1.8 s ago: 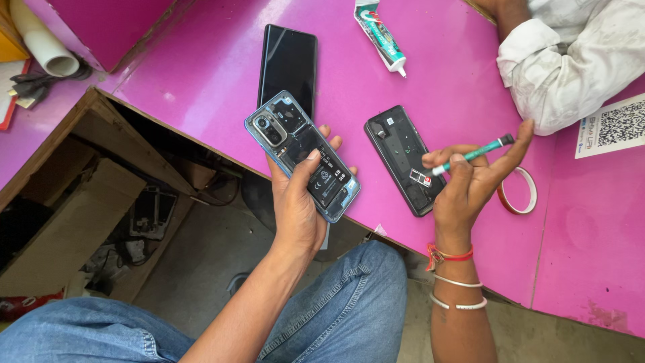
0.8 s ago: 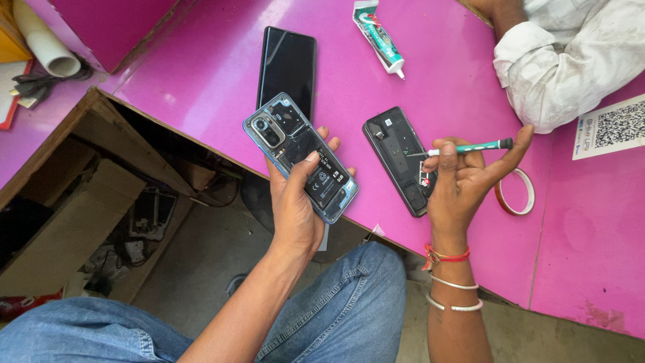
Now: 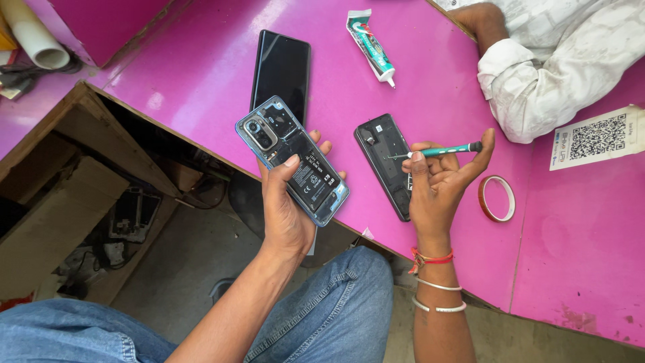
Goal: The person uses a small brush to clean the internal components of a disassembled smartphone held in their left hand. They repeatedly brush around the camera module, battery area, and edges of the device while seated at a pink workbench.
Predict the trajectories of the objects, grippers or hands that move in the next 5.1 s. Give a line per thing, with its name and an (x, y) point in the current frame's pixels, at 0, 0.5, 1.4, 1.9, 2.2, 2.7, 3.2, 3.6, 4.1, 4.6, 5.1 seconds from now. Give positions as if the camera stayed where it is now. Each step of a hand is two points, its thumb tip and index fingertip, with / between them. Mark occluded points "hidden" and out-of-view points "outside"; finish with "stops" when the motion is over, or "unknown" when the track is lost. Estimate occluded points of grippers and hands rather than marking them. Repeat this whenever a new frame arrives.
teal precision screwdriver: (443, 150) (450, 173) (391, 188) (394, 194) (384, 200) (387, 200) (390, 202) (385, 199) (387, 202) (471, 187) (437, 171)
left hand: (293, 161)/(287, 127) (242, 158)/(288, 124) (236, 163)/(290, 124) (238, 165)/(290, 124) (242, 164)/(289, 125) stops
right hand: (415, 155)/(485, 135) (429, 174)/(498, 160) (372, 190)/(429, 163) (367, 195)/(437, 175) (366, 206)/(420, 181) (374, 201)/(408, 170) (374, 193)/(417, 176) (364, 204)/(413, 161) (364, 207)/(412, 168) (438, 181)/(517, 181) (414, 168)/(477, 156)

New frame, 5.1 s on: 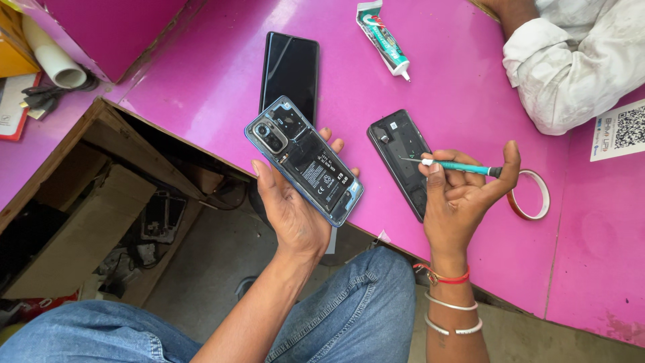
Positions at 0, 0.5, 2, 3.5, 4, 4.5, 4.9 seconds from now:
teal precision screwdriver: (460, 166) (468, 168) (426, 189) (417, 181) (416, 184) (412, 183) (411, 179)
right hand: (434, 164)/(505, 149) (442, 162)/(524, 154) (405, 186)/(468, 169) (403, 178)/(444, 155) (414, 182)/(445, 153) (394, 183)/(439, 155) (395, 184)/(432, 151)

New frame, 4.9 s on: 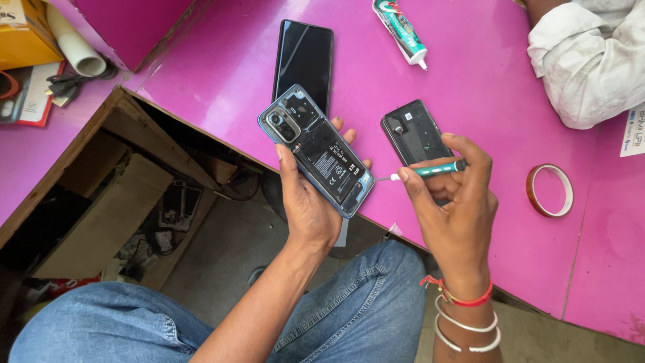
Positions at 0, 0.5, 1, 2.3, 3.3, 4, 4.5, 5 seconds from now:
opened blue smartphone: (316, 151) (335, 157) (354, 161) (349, 159) (345, 161) stops
teal precision screwdriver: (427, 171) (532, 175) (514, 137) (497, 158) (408, 199) (408, 204) (389, 226) (389, 220)
left hand: (275, 151)/(319, 120) (292, 135)/(349, 123) (318, 135)/(371, 130) (310, 135)/(364, 127) (307, 139)/(361, 131) stops
right hand: (410, 177)/(450, 142) (495, 173)/(593, 175) (482, 147)/(585, 131) (460, 170)/(550, 149) (379, 210)/(466, 182) (374, 216)/(463, 193) (370, 223)/(433, 216) (386, 223)/(437, 220)

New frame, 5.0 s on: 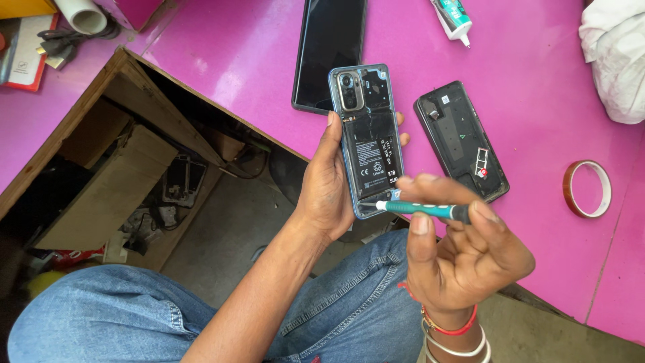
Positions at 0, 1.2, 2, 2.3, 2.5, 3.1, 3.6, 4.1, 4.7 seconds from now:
teal precision screwdriver: (421, 209) (417, 198) (412, 195) (419, 189) (420, 193) outside (553, 115) (517, 120) (551, 111)
right hand: (416, 211)/(482, 213) (394, 207)/(473, 187) (384, 210)/(467, 186) (383, 203)/(474, 173) (385, 207)/(476, 178) (606, 144)/outside (517, 131)/(614, 110) (503, 135)/(570, 93) (518, 123)/(614, 105)

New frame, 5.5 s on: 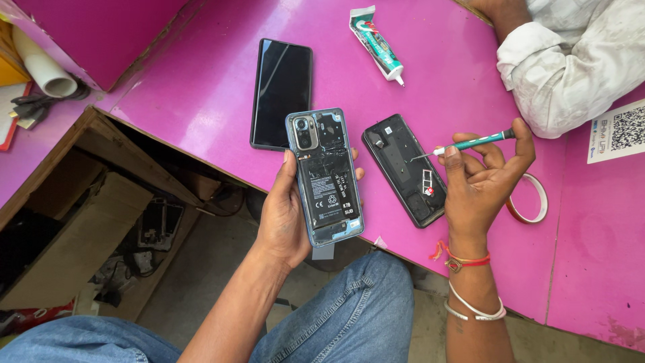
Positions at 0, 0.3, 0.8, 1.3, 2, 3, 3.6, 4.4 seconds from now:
teal precision screwdriver: (472, 142) (485, 146) (418, 213) (402, 219) (403, 218) (375, 223) (372, 223) (372, 218)
left hand: (284, 151)/(338, 141) (281, 152)/(335, 140) (257, 156)/(329, 138) (251, 158)/(329, 138) (251, 159)/(328, 139) (250, 161)/(319, 138) stops
right hand: (449, 150)/(513, 128) (460, 152)/(540, 134) (400, 219)/(469, 198) (385, 227)/(450, 201) (385, 224)/(451, 202) (355, 221)/(412, 201) (351, 227)/(400, 196) (349, 239)/(406, 202)

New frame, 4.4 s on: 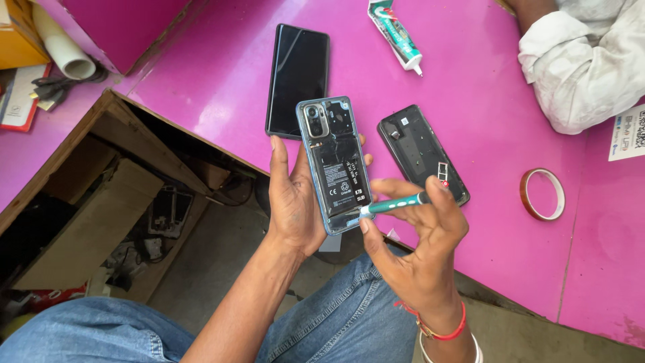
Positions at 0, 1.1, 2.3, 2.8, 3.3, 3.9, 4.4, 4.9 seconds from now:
opened blue smartphone: (336, 165) (341, 158) (344, 163) (346, 164) (345, 168) (343, 172) (350, 182) (351, 185)
teal precision screwdriver: (393, 204) (399, 220) (488, 138) (512, 136) (442, 102) (433, 99) (409, 77) (411, 88)
left hand: (268, 142)/(339, 124) (277, 140)/(346, 118) (285, 139)/(346, 120) (282, 135)/(351, 121) (357, 177)/(351, 125) (356, 179)/(350, 130) (354, 192)/(357, 141) (352, 189)/(360, 145)
right hand: (367, 225)/(431, 188) (374, 223)/(440, 213) (458, 151)/(533, 120) (469, 143)/(565, 118) (409, 94)/(502, 89) (391, 97)/(493, 79) (397, 83)/(449, 28) (386, 93)/(445, 40)

